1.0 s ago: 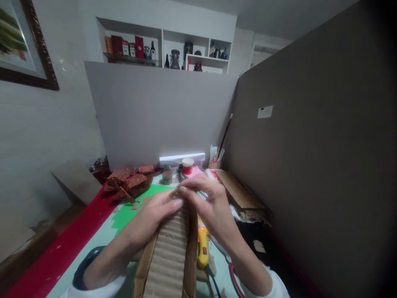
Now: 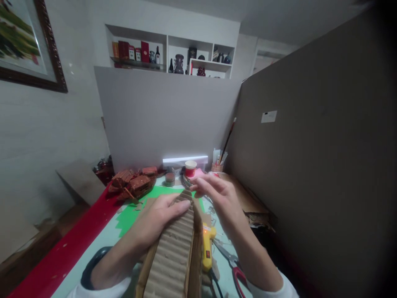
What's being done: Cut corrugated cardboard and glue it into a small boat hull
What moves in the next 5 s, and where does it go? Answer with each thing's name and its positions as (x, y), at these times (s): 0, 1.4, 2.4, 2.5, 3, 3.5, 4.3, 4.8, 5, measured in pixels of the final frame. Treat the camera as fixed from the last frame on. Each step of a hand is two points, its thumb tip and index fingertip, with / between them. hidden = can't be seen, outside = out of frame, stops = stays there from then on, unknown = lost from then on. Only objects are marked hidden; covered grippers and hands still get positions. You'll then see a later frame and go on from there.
corrugated cardboard boat hull: (172, 252) (164, 277) outside outside outside (173, 295) (159, 285) (157, 290) (148, 284)
red-handled scissors: (234, 267) (264, 285) (243, 280) (243, 280) (268, 287) (236, 277) (258, 288) stops
yellow hot glue gun: (207, 244) (207, 244) (207, 244) (207, 244) (207, 244) (207, 244) (209, 234) (198, 235) (190, 237)
left hand: (192, 200)/(201, 196) (198, 219)/(206, 220) (219, 262)/(234, 246) (217, 264)/(232, 246) (213, 255)/(223, 258) (205, 241)/(214, 236) (177, 234)/(177, 223) (168, 239)/(171, 216) (159, 230)/(163, 208)
right hand: (197, 178)/(191, 184) outside/(243, 254) (231, 292)/(231, 284) (232, 289)/(233, 289) (245, 279)/(251, 286) (244, 293)/(235, 282) (196, 241)/(199, 251) (203, 251)/(202, 244) (200, 253)/(201, 246)

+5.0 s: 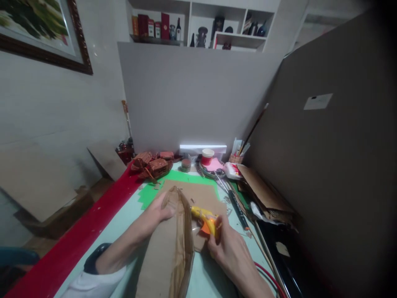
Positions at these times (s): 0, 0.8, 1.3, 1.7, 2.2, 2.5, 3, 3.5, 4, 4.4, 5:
corrugated cardboard boat hull: (167, 252) (164, 245) (162, 249) (164, 251) (163, 268) (162, 272) (157, 283) (162, 285) (165, 286) (163, 288) (164, 293)
red-handled scissors: (262, 272) hidden hidden hidden (256, 284) (254, 281) (249, 274) (234, 295) (229, 284) (229, 280) (233, 287)
yellow hot glue gun: (207, 220) (223, 203) (216, 206) (195, 220) stops
left hand: (178, 209)/(181, 190) (176, 213)/(183, 193) (181, 228)/(193, 213) (184, 224)/(194, 204) (187, 239)/(203, 216) (187, 241)/(203, 217) (189, 259)/(204, 235) (192, 258)/(206, 231) (192, 260)/(207, 234) (191, 260)/(207, 233) (191, 270)/(211, 241)
right hand: (214, 235)/(215, 230) (224, 219)/(219, 212) (213, 219)/(209, 212) (219, 229)/(220, 227) (258, 282)/(257, 266) unknown

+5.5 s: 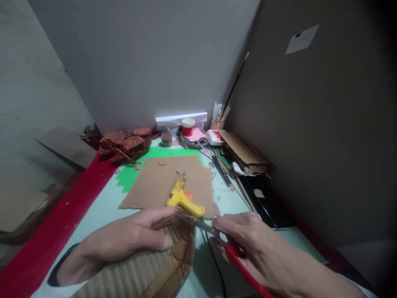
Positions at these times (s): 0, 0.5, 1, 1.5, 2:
corrugated cardboard boat hull: (141, 272) (153, 277) (143, 280) (155, 257) (152, 240)
red-handled scissors: (228, 244) (227, 250) (233, 255) (236, 212) (257, 215)
left hand: (178, 242)/(198, 208) (179, 254)/(204, 220) (178, 254)/(202, 231) (180, 219)/(190, 195) (168, 188)/(173, 176)
right hand: (221, 242)/(221, 253) (206, 262)/(214, 248) (217, 247)/(230, 260) (240, 219)/(236, 210) (210, 205)/(208, 209)

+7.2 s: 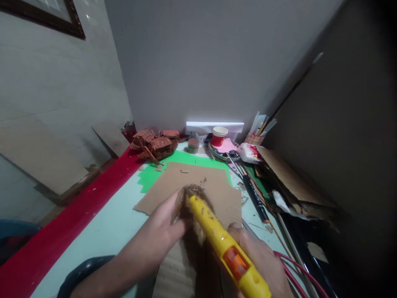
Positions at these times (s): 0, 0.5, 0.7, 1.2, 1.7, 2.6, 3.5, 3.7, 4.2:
corrugated cardboard boat hull: (183, 261) (181, 252) (176, 246) (172, 258) (175, 258) (186, 251) (192, 252) (192, 251) (192, 249)
yellow hot glue gun: (225, 247) (250, 225) (263, 208) (250, 238) (258, 246) stops
left hand: (204, 206)/(202, 192) (190, 205)/(193, 179) (188, 196)/(189, 178) (189, 194)/(193, 188) (189, 195)/(193, 187) (188, 192)/(191, 187) (184, 187)/(196, 184) (188, 189)/(197, 186) (186, 191)/(194, 184)
right hand: (225, 253)/(223, 256) (231, 233)/(225, 237) (240, 209)/(230, 222) (241, 233)/(252, 269) (212, 246)/(212, 253) (193, 234)/(192, 219) (199, 218)/(201, 232) (199, 214)/(197, 226) (198, 213)/(194, 224)

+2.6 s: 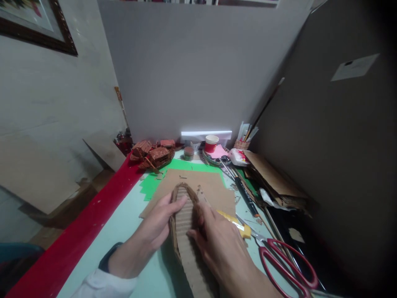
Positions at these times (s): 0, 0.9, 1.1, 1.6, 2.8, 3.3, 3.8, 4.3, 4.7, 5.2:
corrugated cardboard boat hull: (192, 247) (198, 245) (198, 243) (198, 241) (192, 246) (189, 249) (189, 253) (192, 263) stops
left hand: (190, 195)/(191, 191) (187, 191)/(195, 188) (191, 192)/(197, 190) (190, 194)/(194, 188) (192, 195)/(194, 188) (192, 195)/(192, 191) (195, 198)/(197, 199) (203, 211)/(206, 218) (206, 218)/(208, 228) (211, 222)/(211, 235)
right hand: (197, 232)/(194, 219) (201, 216)/(204, 228) (201, 213)/(200, 223) (200, 212)/(198, 221) (201, 211)/(198, 222) (202, 218)/(194, 218) (211, 201)/(207, 192) (205, 208)/(197, 200) (205, 212)/(194, 202) (207, 218)/(198, 211)

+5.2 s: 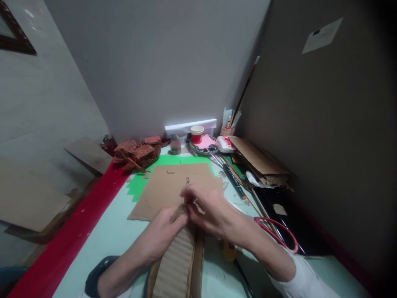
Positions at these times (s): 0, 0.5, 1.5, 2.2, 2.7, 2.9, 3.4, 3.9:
corrugated cardboard boat hull: (177, 258) (188, 244) (201, 222) (204, 224) (199, 218) (192, 211) (183, 201) (191, 210)
left hand: (196, 213)/(198, 225) (198, 227)/(197, 196) (204, 234)/(206, 220) (210, 243)/(210, 225) (207, 233)/(205, 222) (201, 225)/(199, 215) (193, 210)/(190, 200) (173, 185)/(191, 184)
right hand: (192, 209)/(182, 204) (207, 186)/(199, 182) (221, 174)/(213, 169) (222, 173)/(214, 166) (212, 168)/(217, 149) (207, 171)/(212, 152) (196, 178)/(197, 171) (194, 182)/(184, 180)

